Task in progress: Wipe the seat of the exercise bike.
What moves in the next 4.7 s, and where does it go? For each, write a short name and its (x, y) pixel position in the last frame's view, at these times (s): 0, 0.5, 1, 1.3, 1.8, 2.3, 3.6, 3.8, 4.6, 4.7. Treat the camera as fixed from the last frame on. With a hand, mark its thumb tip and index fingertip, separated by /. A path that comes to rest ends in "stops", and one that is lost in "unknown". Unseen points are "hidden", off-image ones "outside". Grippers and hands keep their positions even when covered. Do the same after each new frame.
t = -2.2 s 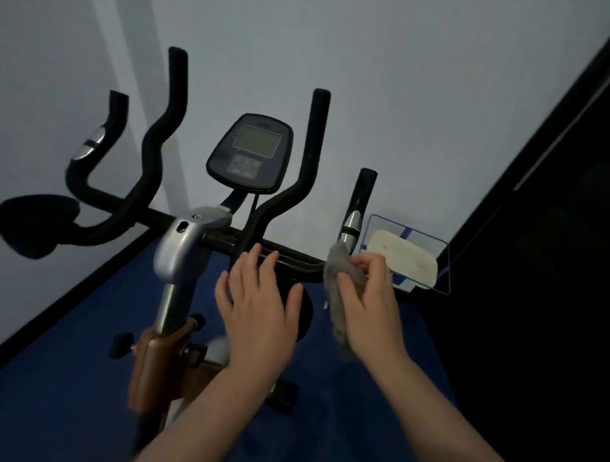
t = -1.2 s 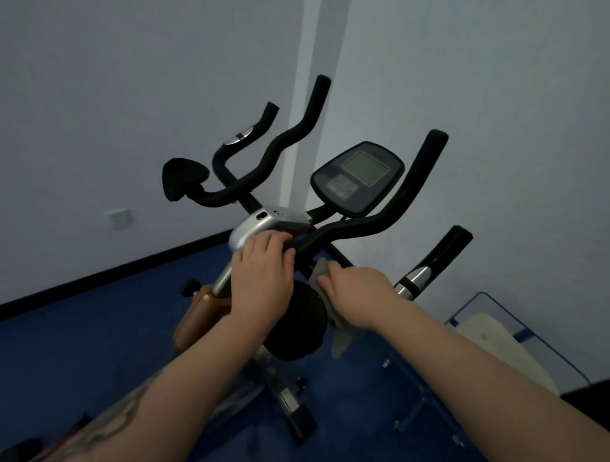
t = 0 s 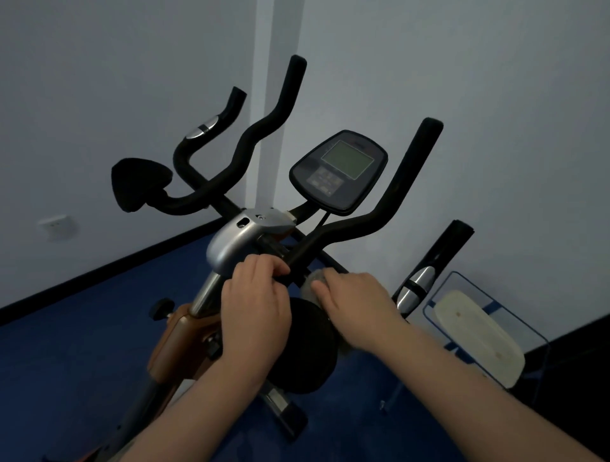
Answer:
grey cleaning cloth: (315, 291) (362, 329) (379, 314) (327, 311) (345, 322) (344, 322) (427, 246) (455, 215) (457, 219) (442, 243)
left hand: (274, 282)/(289, 274) (332, 290)/(345, 281) (311, 295)/(333, 287) (295, 292)/(296, 283) (294, 293)/(289, 283) (295, 291)/(296, 286) (387, 288)/(395, 300) (374, 301)/(389, 316) (371, 290)/(383, 310) (379, 288)/(386, 311)
right hand: (310, 278)/(318, 279) (364, 301)/(375, 308) (387, 291)/(389, 296) (339, 285)/(328, 278) (315, 298)/(316, 292) (306, 289)/(321, 286) (429, 233)/(433, 228) (476, 208)/(456, 210) (477, 218)/(460, 210) (467, 235)/(448, 226)

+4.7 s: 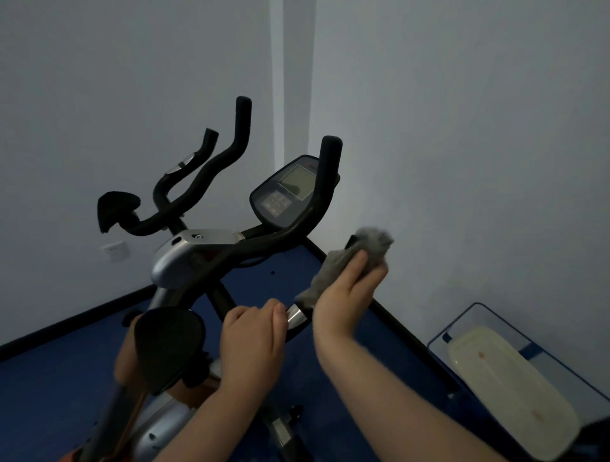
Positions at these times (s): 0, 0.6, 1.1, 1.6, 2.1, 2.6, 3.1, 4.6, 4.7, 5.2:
grey cleaning cloth: (345, 261) (349, 236) (326, 248) (246, 334) (238, 306) (237, 306) (235, 317) (366, 258) (365, 253) (292, 289)
left hand: (270, 305)/(279, 329) (271, 302)/(279, 324) (271, 301)/(275, 319) (163, 297)/(172, 303) (160, 300)/(172, 306) (164, 303)/(182, 301) (167, 318)/(187, 307) (221, 299)/(234, 302) (220, 299)/(234, 302) (213, 298)/(228, 301)
right hand: (362, 252)/(361, 243) (363, 215)/(344, 223) (331, 246)/(339, 240) (248, 335)/(268, 331) (246, 324)/(231, 310) (206, 287)/(232, 293) (244, 336)/(247, 311) (353, 252)/(358, 249) (345, 252)/(374, 237) (290, 296)/(291, 278)

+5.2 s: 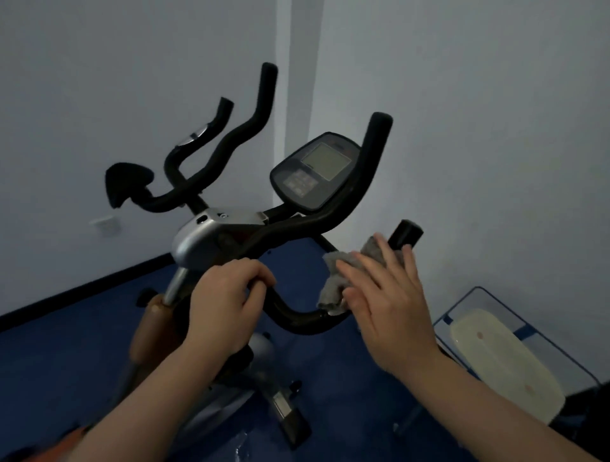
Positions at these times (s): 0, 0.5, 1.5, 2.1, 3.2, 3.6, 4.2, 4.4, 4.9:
grey cleaning cloth: (343, 273) (274, 303) (267, 280) (262, 285) (268, 300) (275, 312) (270, 307) (258, 282) (266, 294)
left hand: (258, 280)/(272, 284) (213, 280)/(218, 270) (217, 279)/(227, 272) (218, 279)/(228, 273) (225, 284)/(235, 276) (249, 278)/(264, 274) (227, 282)/(228, 270) stops
right hand: (347, 281)/(338, 262) (275, 299)/(285, 291) (235, 279)/(265, 278) (258, 313)/(265, 265) (258, 308)/(272, 281) (260, 319)/(293, 300) (263, 310)/(286, 291) (251, 288)/(273, 278) (257, 302)/(271, 278)

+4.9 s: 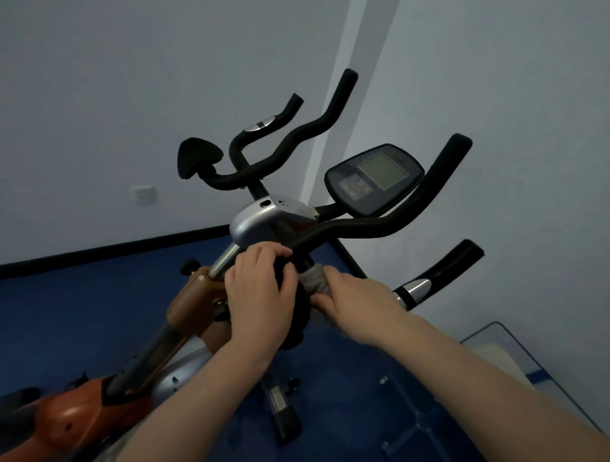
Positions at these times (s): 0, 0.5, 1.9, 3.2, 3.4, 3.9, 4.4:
grey cleaning cloth: (315, 284) (364, 313) (448, 275) (328, 293) (329, 265) (287, 243) (278, 241)
left hand: (287, 265)/(290, 252) (323, 272)/(336, 260) (379, 293)/(367, 322) (269, 277)/(281, 266) (266, 259)/(273, 252) (261, 259)/(256, 261) (284, 272)/(246, 252)
right hand: (308, 290)/(320, 270) (372, 312)/(373, 290) (451, 264)/(457, 246) (318, 296)/(336, 274) (319, 264)/(337, 253) (289, 242)/(274, 220) (271, 231)/(271, 236)

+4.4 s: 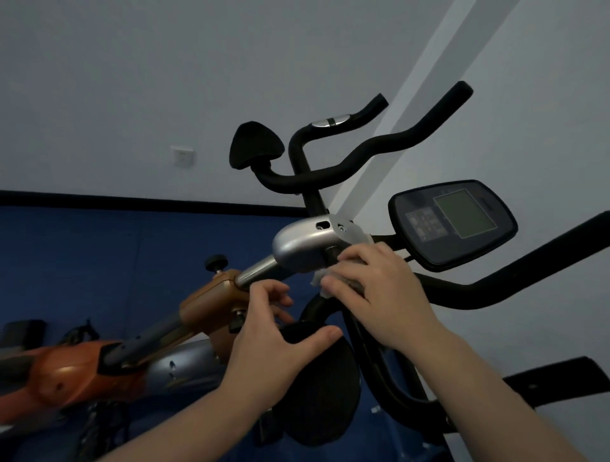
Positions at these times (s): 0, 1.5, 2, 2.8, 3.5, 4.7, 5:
grey cleaning cloth: (334, 283) (328, 293) (342, 284) (414, 267) (360, 266) (347, 255) (347, 260)
left hand: (339, 337)/(292, 288) (339, 333)/(320, 307) (339, 335)/(320, 306) (334, 260)/(352, 261) (340, 298)/(335, 281) (334, 211)/(347, 213) (331, 214)/(343, 220)
right hand: (330, 272)/(324, 270) (321, 293)/(311, 277) (327, 279)/(318, 263) (409, 264)/(422, 247) (352, 260)/(356, 250) (334, 251)/(352, 246) (339, 250)/(341, 245)

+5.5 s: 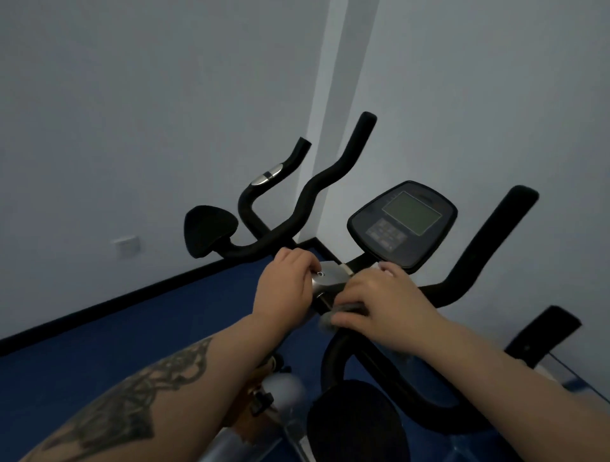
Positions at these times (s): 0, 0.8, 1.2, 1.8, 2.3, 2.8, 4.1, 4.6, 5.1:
grey cleaning cloth: (341, 315) (341, 313) (328, 327) (329, 314) (326, 320) (331, 315) stops
right hand: (329, 312)/(333, 311) (365, 269)/(378, 295) (331, 294)/(336, 282) (314, 321)/(343, 306) (313, 303)/(341, 298) (316, 315)/(343, 299) (319, 308)/(347, 306) (313, 308)/(332, 302) (322, 312)/(345, 299)

